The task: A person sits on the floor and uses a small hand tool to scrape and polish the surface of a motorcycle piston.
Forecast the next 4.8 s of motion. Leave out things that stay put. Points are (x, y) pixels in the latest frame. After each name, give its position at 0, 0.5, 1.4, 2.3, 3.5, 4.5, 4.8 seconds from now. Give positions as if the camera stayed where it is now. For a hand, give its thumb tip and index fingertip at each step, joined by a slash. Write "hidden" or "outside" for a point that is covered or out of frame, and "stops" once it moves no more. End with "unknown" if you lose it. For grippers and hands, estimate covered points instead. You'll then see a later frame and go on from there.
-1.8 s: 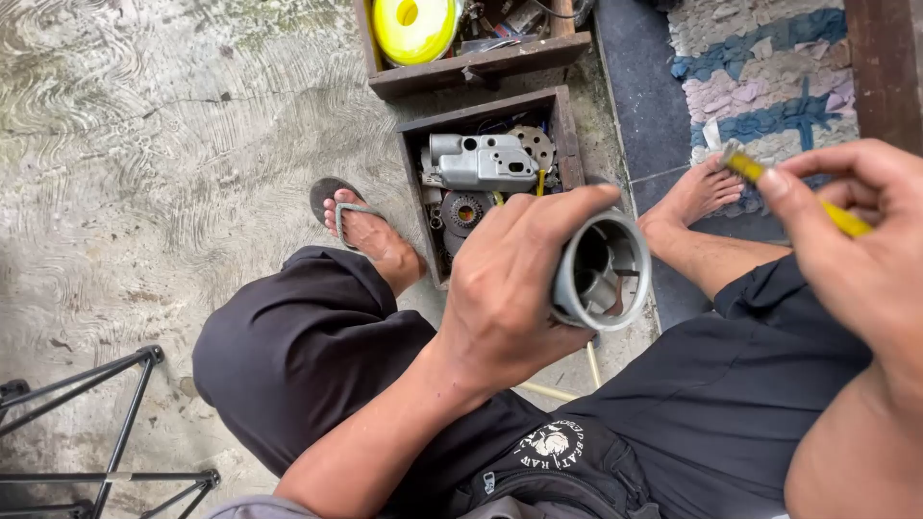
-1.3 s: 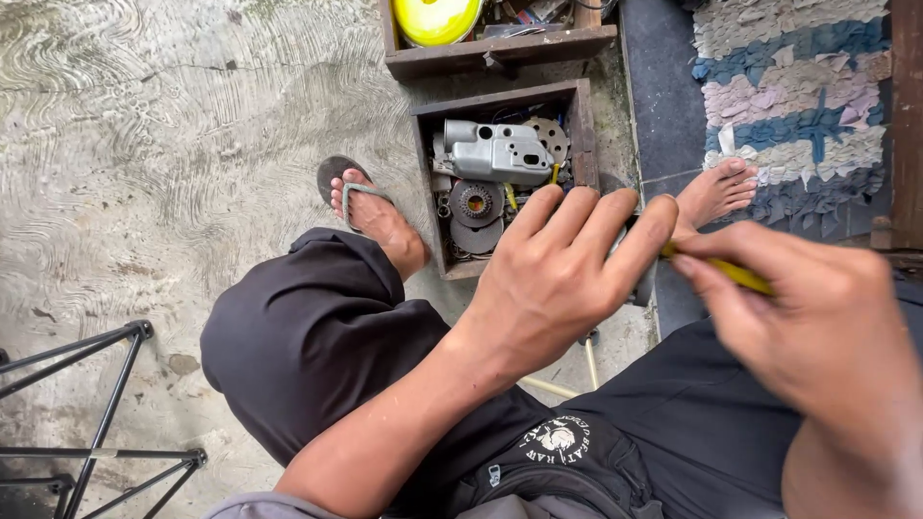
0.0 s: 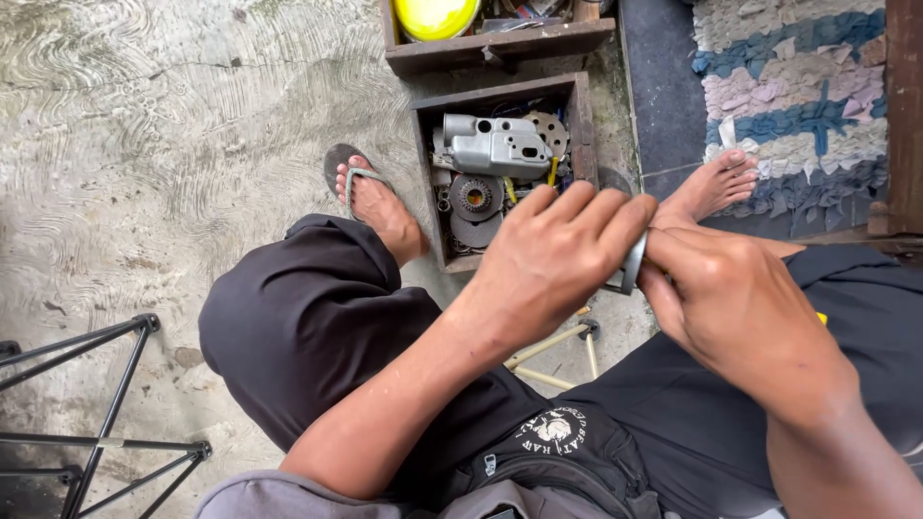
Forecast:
gray metal piston: (626, 265) (631, 267) (619, 260) (605, 214) (623, 237) stops
small yellow-handled wire brush: (736, 283) (697, 269) (670, 268) (716, 246) (731, 253) (722, 254) (740, 260)
left hand: (617, 237)/(634, 192) (622, 236)/(640, 185) (610, 230)/(625, 179) (573, 227)/(642, 141) (588, 243)/(661, 166) (596, 237)/(662, 170) (592, 230)/(654, 165)
right hand: (658, 281)/(658, 273) (673, 284)/(670, 276) (653, 279)/(647, 263) (668, 249)/(669, 240) (660, 256)/(669, 252) stops

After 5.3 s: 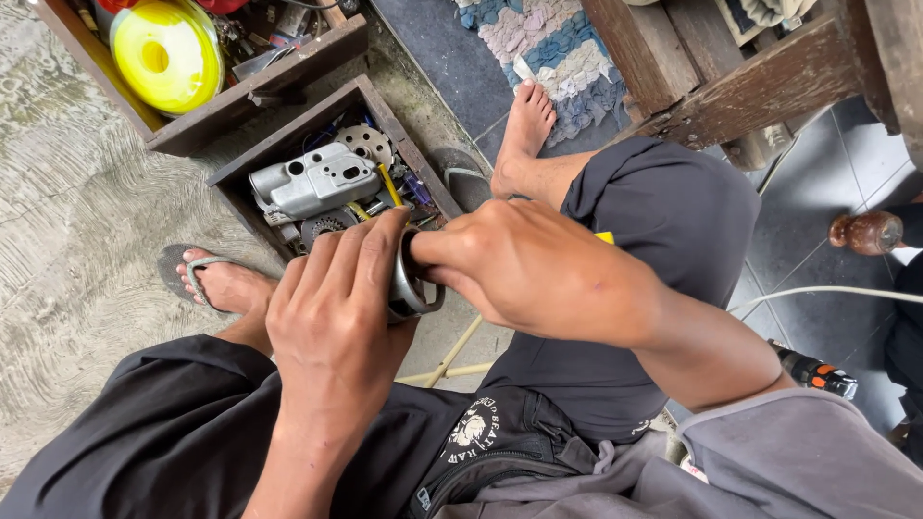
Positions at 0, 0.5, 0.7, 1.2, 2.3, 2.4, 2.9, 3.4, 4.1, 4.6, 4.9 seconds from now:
gray metal piston: (408, 277) (411, 275) (422, 288) (414, 283) (435, 295) (436, 300) (417, 303) (432, 298) (430, 293) (434, 295) (440, 303)
small yellow-handled wire brush: (502, 245) (515, 248) (518, 256) (515, 249) (512, 281) (526, 272) (504, 251) (508, 259) (514, 269) hidden hidden
left hand: (393, 294)/(399, 206) (386, 271)/(388, 205) (410, 270)/(400, 216) (394, 257)/(377, 208) (417, 273)/(405, 221) (415, 275)/(409, 224) (392, 264)/(376, 215) (415, 275)/(401, 231) (403, 267)/(389, 224) (409, 269)/(397, 223) (418, 273)/(409, 235)
right hand: (446, 278)/(446, 276) (456, 281)/(451, 273) (464, 291)/(463, 283) (513, 268)/(479, 248) (499, 299)/(476, 292) (515, 293)/(484, 285) (485, 262)/(456, 240) (480, 282)/(483, 284) (533, 277)/(479, 267) (502, 279)/(483, 276) (513, 279)/(487, 276)

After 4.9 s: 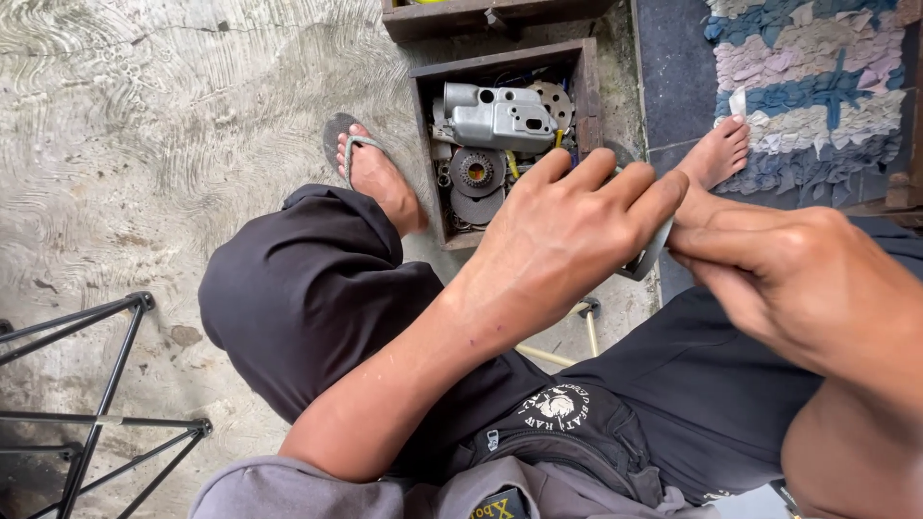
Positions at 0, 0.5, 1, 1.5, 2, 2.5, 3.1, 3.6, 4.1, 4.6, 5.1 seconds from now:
gray metal piston: (646, 254) (623, 229) (607, 177) (610, 207) (602, 195) (591, 192) (587, 171) (607, 183) (626, 240) (612, 225) (611, 226)
small yellow-handled wire brush: hidden hidden (729, 215) (712, 224) (707, 250) (689, 232) (741, 220) (775, 228) (793, 234) (758, 231) (709, 279)
left hand: (636, 215)/(661, 171) (604, 200)/(630, 155) (601, 201)/(632, 86) (613, 162)/(641, 106) (601, 166)/(636, 93) (576, 171)/(619, 92) (582, 198)/(602, 80) (615, 219)/(627, 89) (639, 192)/(673, 143) (614, 142)/(655, 169) (625, 163)/(649, 167)
right hand: (713, 270)/(687, 255) (672, 258)/(651, 238) (699, 220)/(682, 171) (695, 237)/(673, 191) (676, 262)/(666, 226) (679, 241)/(663, 197) (722, 236)/(708, 187) (728, 219)/(731, 176) (733, 243)/(729, 197) (710, 238)/(703, 188) (686, 295)/(669, 259)

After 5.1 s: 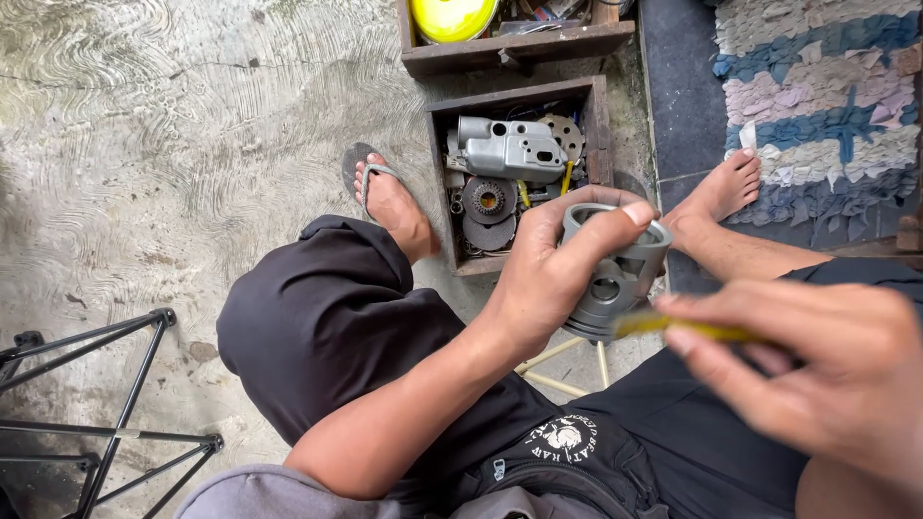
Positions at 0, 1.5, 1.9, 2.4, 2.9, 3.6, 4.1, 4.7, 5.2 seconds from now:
gray metal piston: (613, 275) (600, 171) (599, 160) (600, 164) (602, 174) stops
small yellow-handled wire brush: (710, 330) (739, 200) (720, 212) (716, 209) (748, 198) (731, 222) (715, 236) (740, 202) (730, 204)
left hand: (626, 218)/(651, 218) (613, 89)/(640, 110) (615, 74)/(643, 97) (609, 79)/(642, 100) (613, 88)/(649, 112) (611, 100)/(649, 123) (613, 102)/(646, 121) (615, 99)/(650, 122) (614, 103)/(642, 117)
right hand: (687, 344)/(670, 308) (703, 210)/(693, 202) (678, 228)/(668, 229) (673, 237)/(661, 224) (703, 210)/(694, 222) (697, 236)/(687, 240) (679, 256)/(672, 251) (703, 208)/(707, 219) (691, 222)/(683, 227)

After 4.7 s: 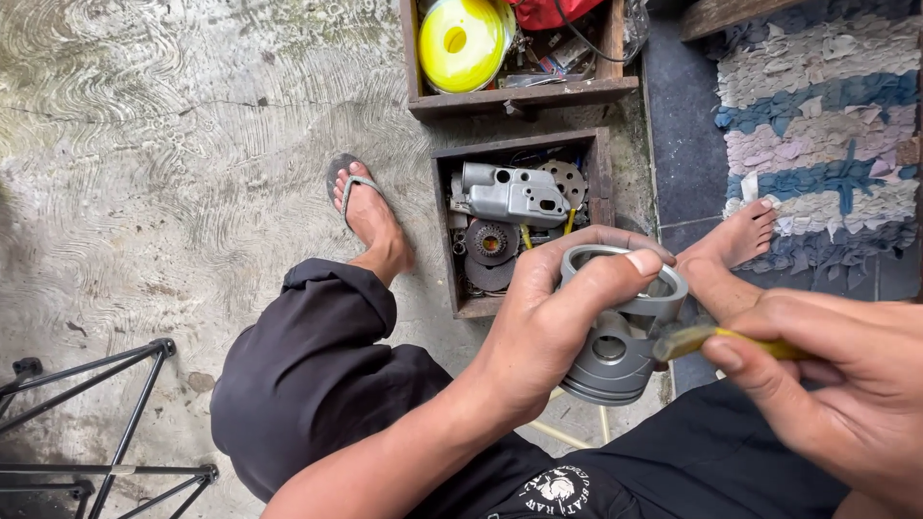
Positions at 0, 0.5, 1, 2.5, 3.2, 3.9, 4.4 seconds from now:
small yellow-handled wire brush: (750, 345) (740, 348) (722, 367) (753, 324) (742, 345) (722, 367) (744, 342)
left hand: (630, 263)/(662, 269) (629, 269)/(654, 261) (628, 266)/(649, 258) (620, 246)/(653, 269) (608, 248)/(647, 261) (614, 248)/(653, 268) (615, 253)/(652, 269)
right hand: (713, 345)/(717, 355) (702, 360)/(694, 362) (682, 383)/(687, 381) (702, 322)/(706, 339) (708, 349)/(707, 355) (689, 376)/(697, 372) (695, 350)/(697, 356)

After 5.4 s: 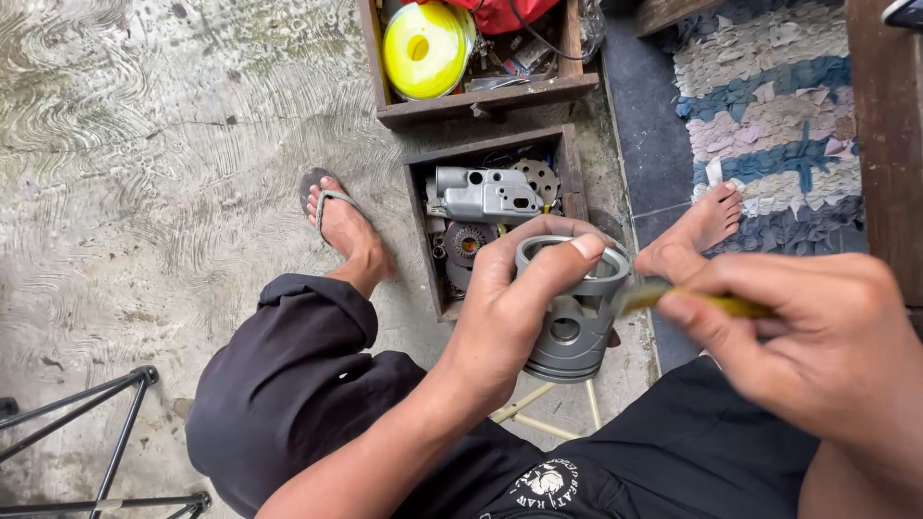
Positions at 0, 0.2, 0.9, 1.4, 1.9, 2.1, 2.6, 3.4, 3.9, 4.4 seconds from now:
small yellow-handled wire brush: (710, 303) (673, 340) (696, 315) (702, 308) (698, 317) (676, 356) (680, 344) (678, 355) (700, 331) (705, 325)
right hand: (669, 316)/(674, 316) (647, 362)/(657, 364) (660, 327)/(662, 323) (666, 320)/(678, 322) (669, 332)/(664, 334) (642, 367)/(664, 381) (644, 363)/(662, 375) (644, 368)/(661, 381) (669, 339)/(664, 338) (673, 329)/(678, 342)

